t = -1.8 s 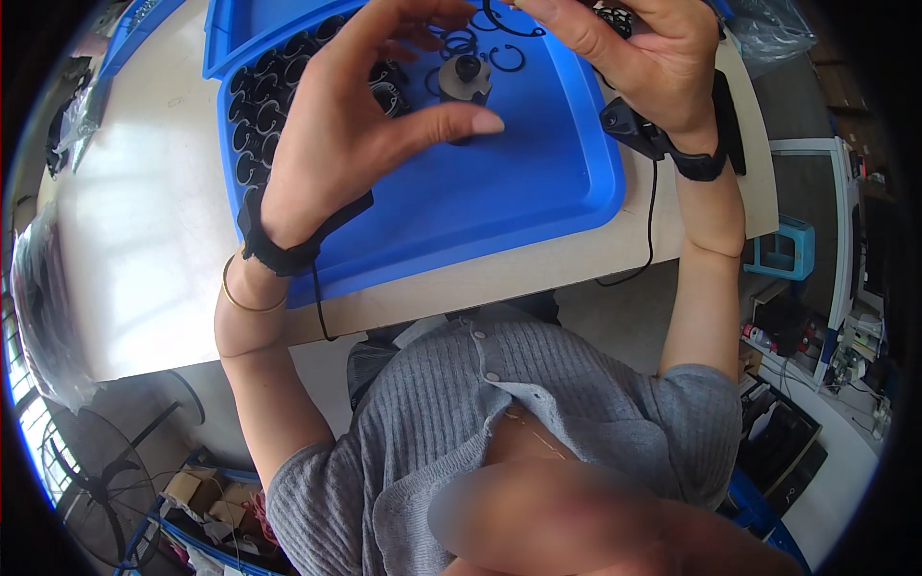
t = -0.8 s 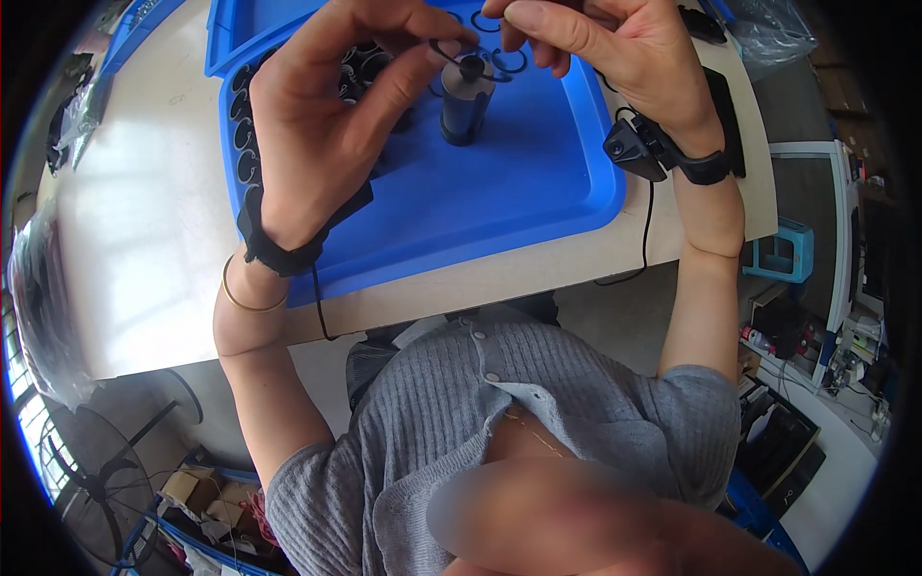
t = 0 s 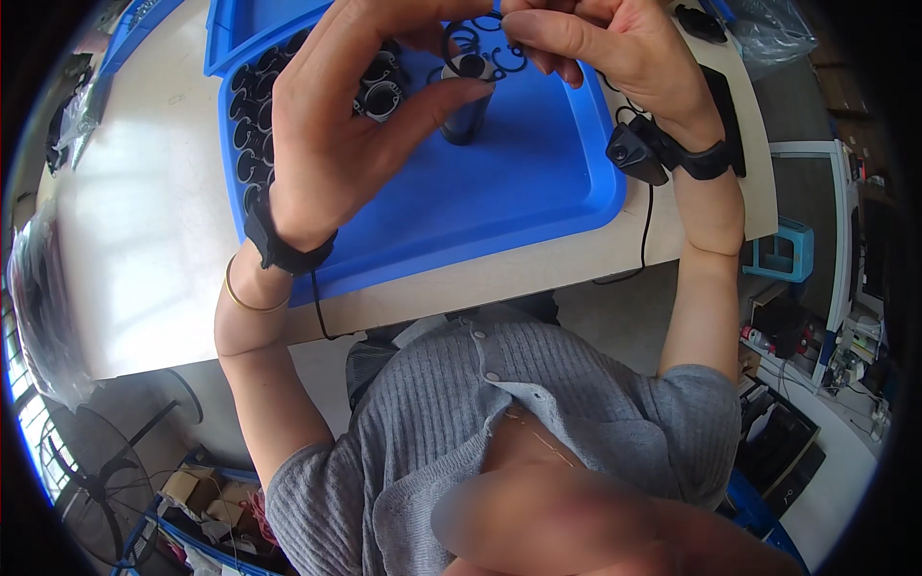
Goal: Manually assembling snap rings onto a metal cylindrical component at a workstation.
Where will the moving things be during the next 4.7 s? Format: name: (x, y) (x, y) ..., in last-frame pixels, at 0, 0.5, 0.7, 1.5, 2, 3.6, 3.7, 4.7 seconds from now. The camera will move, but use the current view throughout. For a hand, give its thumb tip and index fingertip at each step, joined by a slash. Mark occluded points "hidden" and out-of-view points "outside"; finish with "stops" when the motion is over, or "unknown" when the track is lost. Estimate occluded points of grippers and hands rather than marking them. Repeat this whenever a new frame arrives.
black snap ring: (474, 50) (467, 75) (466, 77) hidden hidden hidden hidden hidden
black snap ring: (510, 58) (510, 58) (510, 58) (510, 58) (510, 58) (523, 40) (525, 41) (481, 73)
left hand: (471, 92)/(460, 9) (462, 102)/(459, 9) (458, 105)/(456, 13) (477, 118)/(464, 14) (461, 62)/(441, 14) (438, 61)/(438, 16) (435, 61)/(436, 14) (429, 65)/(432, 21)
right hand: (510, 21)/(506, 30) (517, 10)/(515, 15) (512, 13)/(512, 19) (509, 19)/(510, 21) (526, 69)/(524, 33) (531, 30)/(535, 22) (534, 27)/(534, 20) (510, 38)/(496, 42)

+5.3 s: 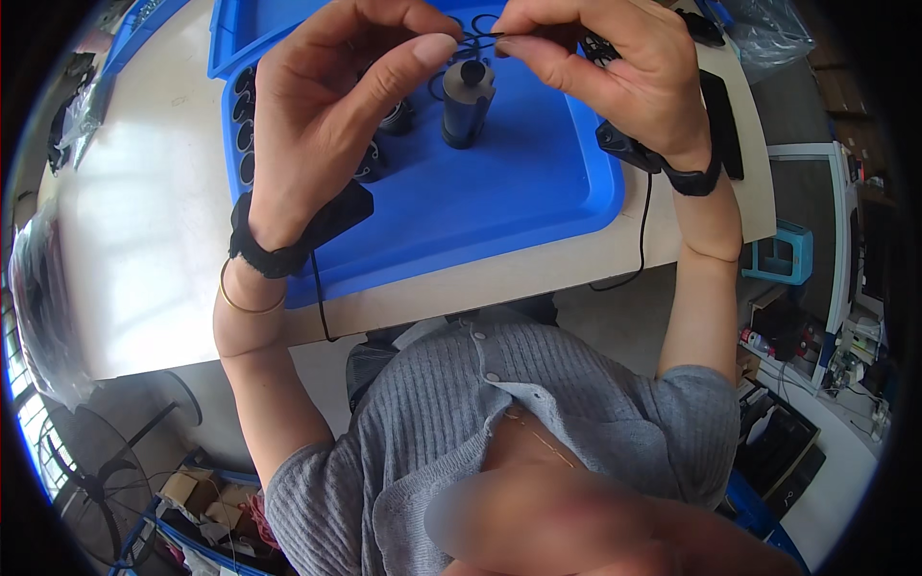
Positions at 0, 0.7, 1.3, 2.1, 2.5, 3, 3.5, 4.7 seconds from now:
black snap ring: (477, 39) (464, 53) (469, 80) (472, 81) (470, 83) (469, 84) (475, 70) hidden
left hand: (411, 48)/(421, 20) (453, 87)/(431, 9) (450, 107)/(473, 34) (452, 113)/(472, 31) (450, 112)/(471, 29) (444, 114)/(474, 33) (487, 89)/outside (465, 78)/outside
right hand: (509, 42)/(513, 23) (513, 42)/(521, 17) (524, 20)/(525, 0) (506, 32)/(515, 20) (501, 37)/(506, 20) (499, 41)/(504, 25) (496, 49)/(496, 22) (632, 9)/(640, 19)

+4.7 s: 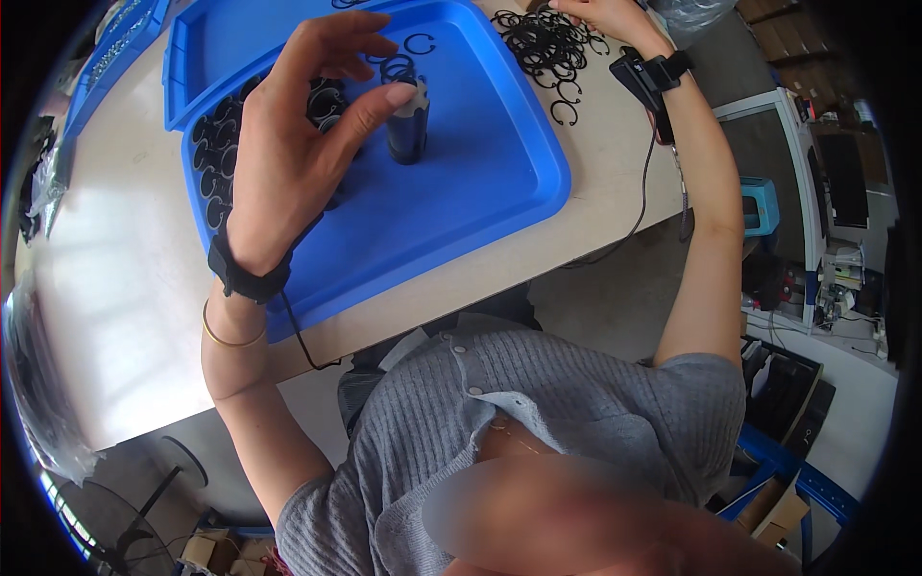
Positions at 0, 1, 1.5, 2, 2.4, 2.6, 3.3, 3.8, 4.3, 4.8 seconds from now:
black snap ring: (419, 43) (419, 43) (419, 43) (426, 48) (440, 40) (449, 20) (398, 59) (400, 67) (394, 79) (402, 96)
bunch of black snap rings: (396, 68) (437, 92) (450, 100) (467, 103) stops
left hand: (400, 95)/(380, 22) (360, 44)/outside (368, 49)/(347, 16) (361, 54)/(341, 26) (365, 61)/(344, 28) (358, 67)/(350, 18) (352, 77)/(350, 37) (389, 95)/(392, 30) (395, 111)/(370, 37) (400, 130)/(391, 46)
right hand: (554, 2)/(563, 11) (390, 90)/(368, 46) (468, 103)/(464, 87) (430, 57)/(420, 35) (437, 38)/(453, 24) (450, 8)/outside (435, 38)/(415, 3) (438, 41)/(419, 6) (452, 29)/(437, 12) (450, 76)/(439, 63)

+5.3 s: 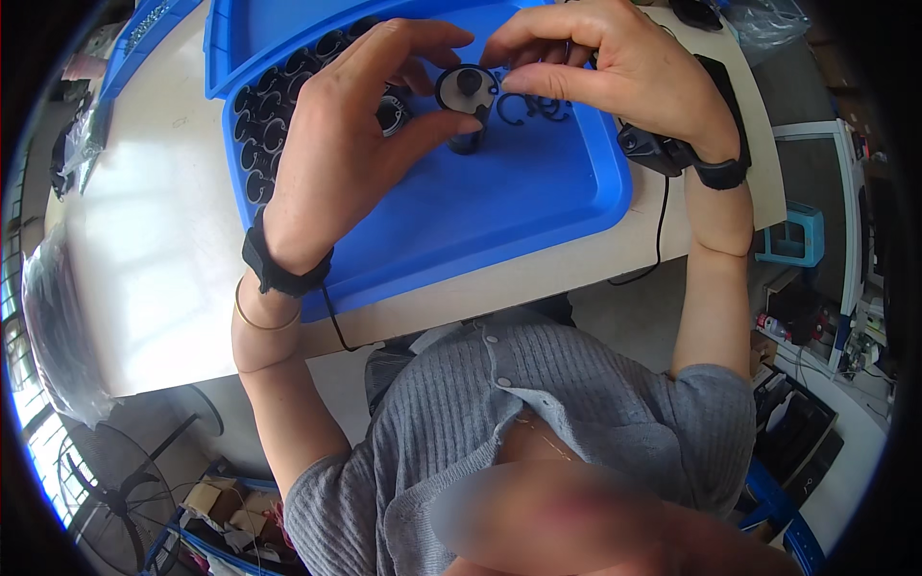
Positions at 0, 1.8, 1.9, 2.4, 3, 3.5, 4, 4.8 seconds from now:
black snap ring: hidden hidden hidden (522, 58) (477, 80) (479, 89) (466, 73) (466, 91)
left hand: (452, 124)/(458, 38) (456, 97)/(439, 37) (451, 93)/(439, 36) (426, 75)/(429, 34) (446, 87)/(445, 38) (434, 88)/(445, 73) (456, 108)/(461, 40) (464, 125)/(460, 49)
right hand: (518, 81)/(504, 56) (548, 70)/(546, 54) (553, 71)/(549, 55) (516, 25)/(499, 9) (494, 59)/(472, 31) (491, 81)/(479, 80) (492, 55)/(485, 50) (505, 88)/(492, 72)

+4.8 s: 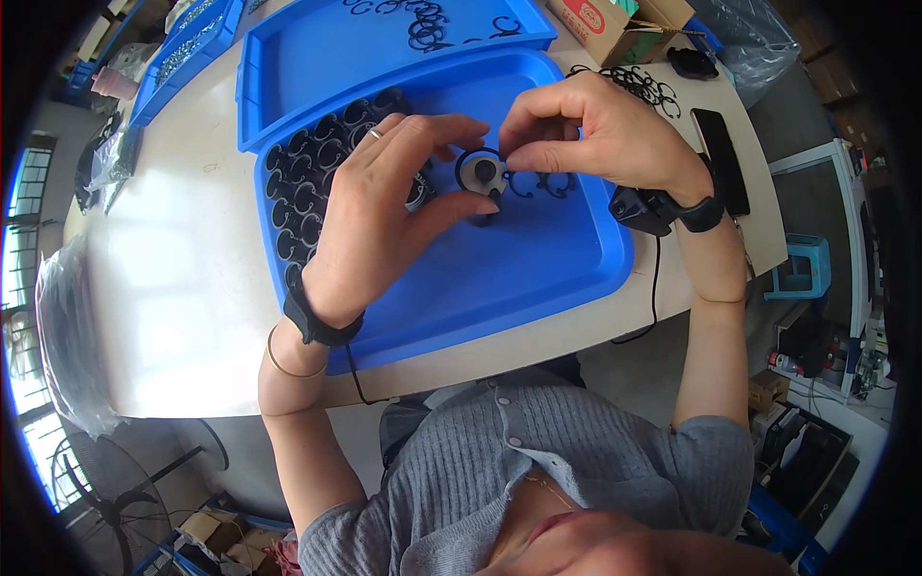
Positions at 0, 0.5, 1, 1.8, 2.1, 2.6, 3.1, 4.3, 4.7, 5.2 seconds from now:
black snap ring: hidden hidden hidden hidden hidden hidden hidden (524, 144) (497, 159) (486, 155)
left hand: (480, 204)/(476, 135) (483, 217)/(477, 137) (488, 222)/(472, 127) (483, 211)/(475, 142) (472, 204)/(471, 140) (470, 199)/(469, 137) (475, 201)/(476, 142) (458, 178)/(455, 125) (481, 194)/(486, 137) (453, 165)/(455, 111)
right hand: (516, 168)/(504, 152) (518, 171)/(504, 155) (554, 162)/(545, 137) (555, 162)/(550, 149) (552, 160)/(547, 143) (531, 166)/(522, 150) (527, 169)/(524, 160) (534, 114)/(510, 85) (519, 127)/(494, 87) (518, 151)/(497, 93)

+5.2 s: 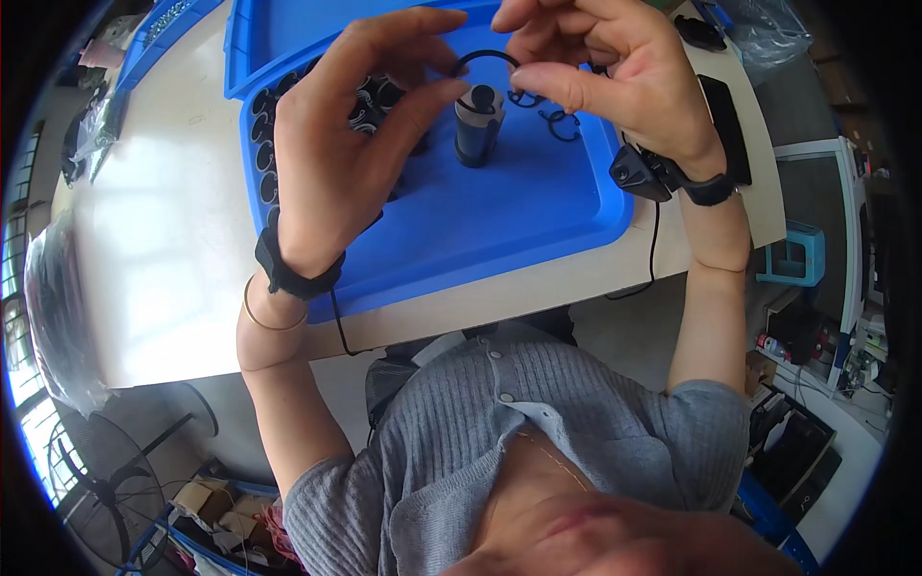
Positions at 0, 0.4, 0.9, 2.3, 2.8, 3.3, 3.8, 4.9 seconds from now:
black snap ring: (486, 82) (506, 97) (484, 91) hidden hidden hidden hidden hidden
black snap ring: hidden hidden hidden hidden hidden (559, 80) (531, 34) (485, 86)
left hand: (450, 93)/(454, 36) (445, 88)/(456, 78) (470, 125)/(471, 49) (466, 140)/(483, 52) (469, 118)/(469, 48) (464, 112)/(463, 55) (447, 94)/(449, 42) (431, 83)/(435, 59)
right hand: (520, 78)/(500, 23) (510, 72)/(499, 80) (502, 62)/(508, 75) (570, 104)/(566, 99) (560, 90)/(559, 74) (564, 66)/(559, 59) (549, 14)/outside (527, 48)/(510, 53)

